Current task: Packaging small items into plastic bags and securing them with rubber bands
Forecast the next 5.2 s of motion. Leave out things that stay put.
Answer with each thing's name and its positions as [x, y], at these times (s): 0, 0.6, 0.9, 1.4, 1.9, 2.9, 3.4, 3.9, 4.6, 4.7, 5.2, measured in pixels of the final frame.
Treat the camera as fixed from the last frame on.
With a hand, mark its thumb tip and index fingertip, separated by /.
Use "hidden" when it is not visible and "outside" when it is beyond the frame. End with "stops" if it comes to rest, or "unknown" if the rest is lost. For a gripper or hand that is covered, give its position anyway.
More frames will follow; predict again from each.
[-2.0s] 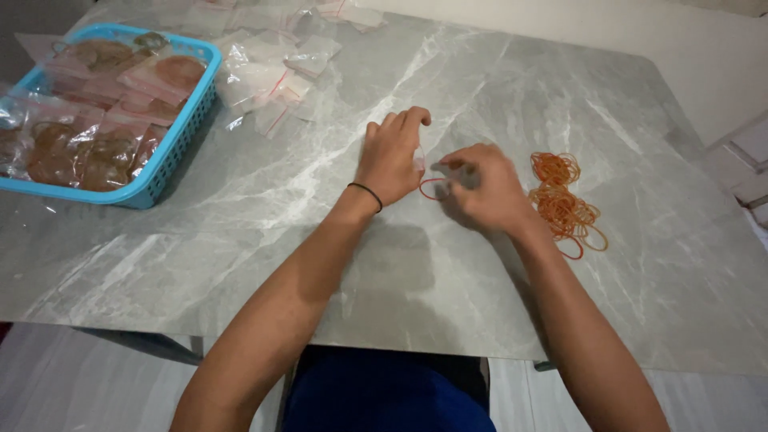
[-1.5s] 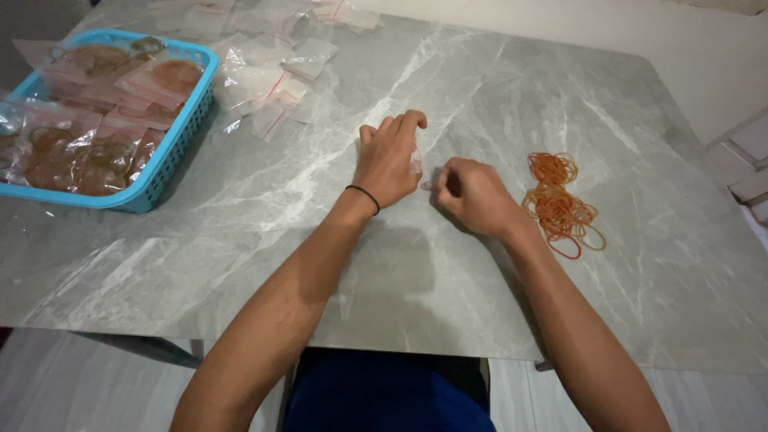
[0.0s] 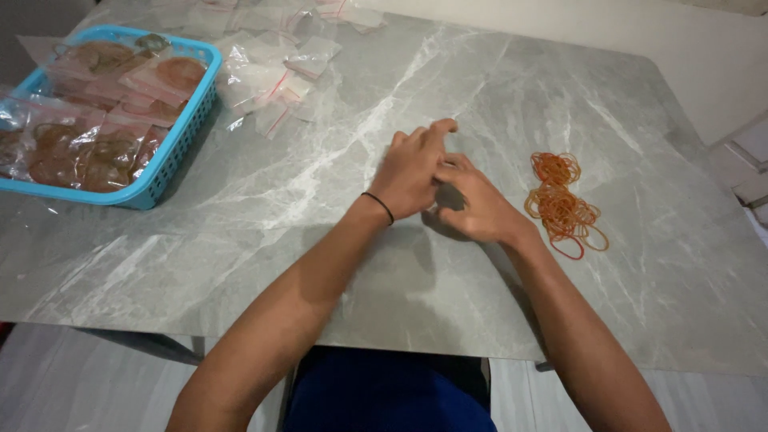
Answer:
clear zip bag with rubber bands: [439, 172] [438, 172] [438, 169] [438, 170] [432, 162] [452, 173] [445, 167] [438, 178] [444, 166] [447, 167] [455, 166]
left hand: [438, 180]/[454, 130] [436, 182]/[449, 127] [439, 177]/[443, 124] [441, 176]/[443, 124] [440, 174]/[435, 118] [447, 188]/[464, 133] [443, 179]/[452, 122] [440, 180]/[445, 118] [449, 147]/[444, 139] [449, 143]/[446, 138] [462, 165]/[459, 152]
right hand: [440, 218]/[416, 187] [440, 197]/[426, 176] [454, 175]/[441, 158] [462, 162]/[442, 148] [462, 163]/[452, 141] [441, 212]/[435, 202] [450, 202]/[431, 181] [437, 181]/[442, 178] [471, 141]/[481, 120] [455, 148]/[464, 136] [458, 142]/[461, 140]

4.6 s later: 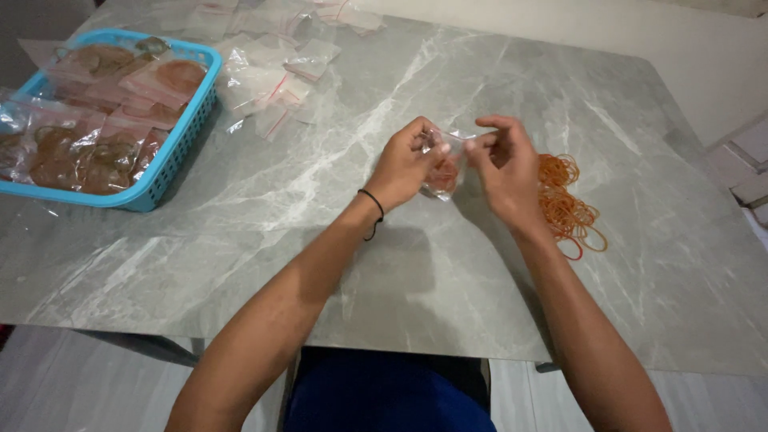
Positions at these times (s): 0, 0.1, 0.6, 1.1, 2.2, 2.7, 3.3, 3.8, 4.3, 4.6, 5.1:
clear zip bag with rubber bands: [443, 167] [446, 168] [454, 167] [462, 168] [461, 167] [456, 170] [458, 170] [462, 170] [460, 170] [457, 178] [457, 181]
left hand: [448, 148]/[443, 140] [448, 144]/[445, 139] [460, 165]/[458, 153] [469, 179]/[468, 175] [455, 165]/[462, 169] [452, 146]/[453, 136] [450, 145]/[452, 140] [448, 145]/[450, 139] [447, 149]/[448, 143] [450, 156]/[448, 150] [450, 160]/[450, 155]
right hand: [470, 142]/[480, 121] [454, 148]/[463, 137] [457, 143]/[460, 141] [456, 146]/[457, 153] [466, 144]/[468, 136] [462, 145]/[461, 142] [456, 148]/[457, 143] [461, 146]/[461, 141] [458, 147]/[460, 143] [452, 153]/[455, 146] [455, 158]/[457, 153]

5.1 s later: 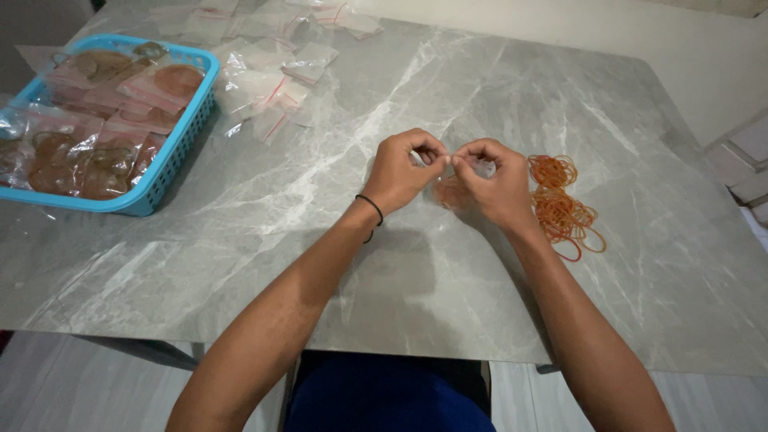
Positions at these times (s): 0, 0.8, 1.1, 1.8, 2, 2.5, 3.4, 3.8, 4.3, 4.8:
clear zip bag with rubber bands: [454, 184] [446, 187] [445, 183] [437, 172] [436, 170] [433, 162] [340, 105] [138, 73] [66, 86] hidden
left hand: [447, 162]/[447, 158] [443, 161]/[443, 157] [442, 158]/[443, 155] [431, 148]/[432, 147] [429, 147]/[431, 146] [426, 149]/[430, 144] [331, 82]/[331, 79] [116, 35]/[131, 49] [110, 103]/[128, 96] [286, 125]/[280, 104]
right hand: [451, 160]/[454, 156] [450, 164]/[454, 158] [452, 161]/[457, 158] [460, 155]/[464, 154] [465, 155]/[466, 153] [455, 161]/[466, 145] [506, 133]/[502, 137] [509, 141]/[505, 145] [497, 157]/[491, 161] [475, 178]/[472, 175]

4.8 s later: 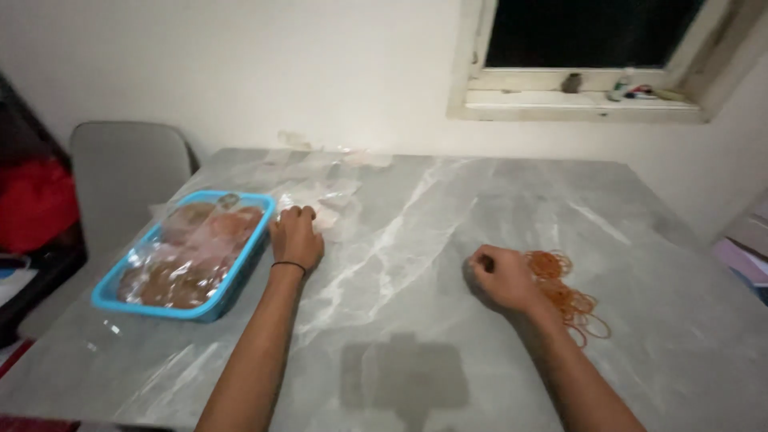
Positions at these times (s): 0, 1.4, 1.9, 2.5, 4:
empty clear zip bag: hidden [429, 269] [426, 275] [426, 275] [410, 247]
left hand: [318, 235]/[314, 220] [412, 255]/[414, 248] [403, 253]/[412, 248] [392, 248]/[395, 247] [422, 245]/[417, 239]
right hand: [475, 265]/[472, 263] [448, 280]/[444, 273] [449, 282]/[445, 280] [457, 278]/[448, 272] [458, 272]/[444, 267]

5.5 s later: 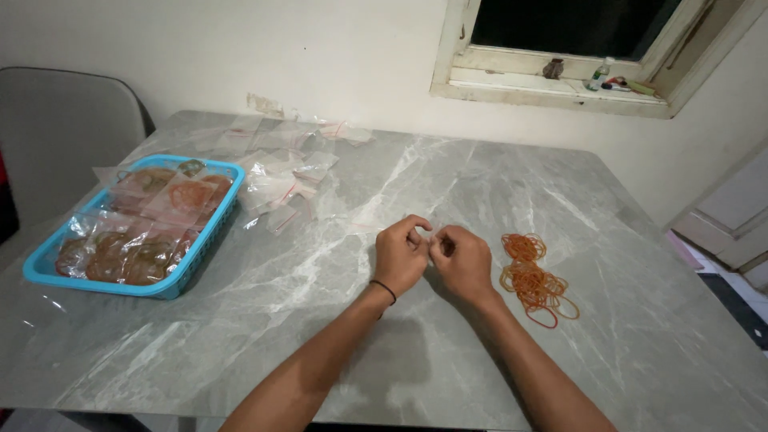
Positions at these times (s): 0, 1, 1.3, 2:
empty clear zip bag: [425, 240] [428, 243] [418, 236] [441, 238]
left hand: [424, 242]/[431, 233] [425, 242]/[424, 229] [420, 236]/[416, 225] [423, 256]/[439, 218]
right hand: [432, 241]/[436, 245] [433, 237]/[445, 235] [437, 242]/[437, 237] [434, 241]/[433, 229]

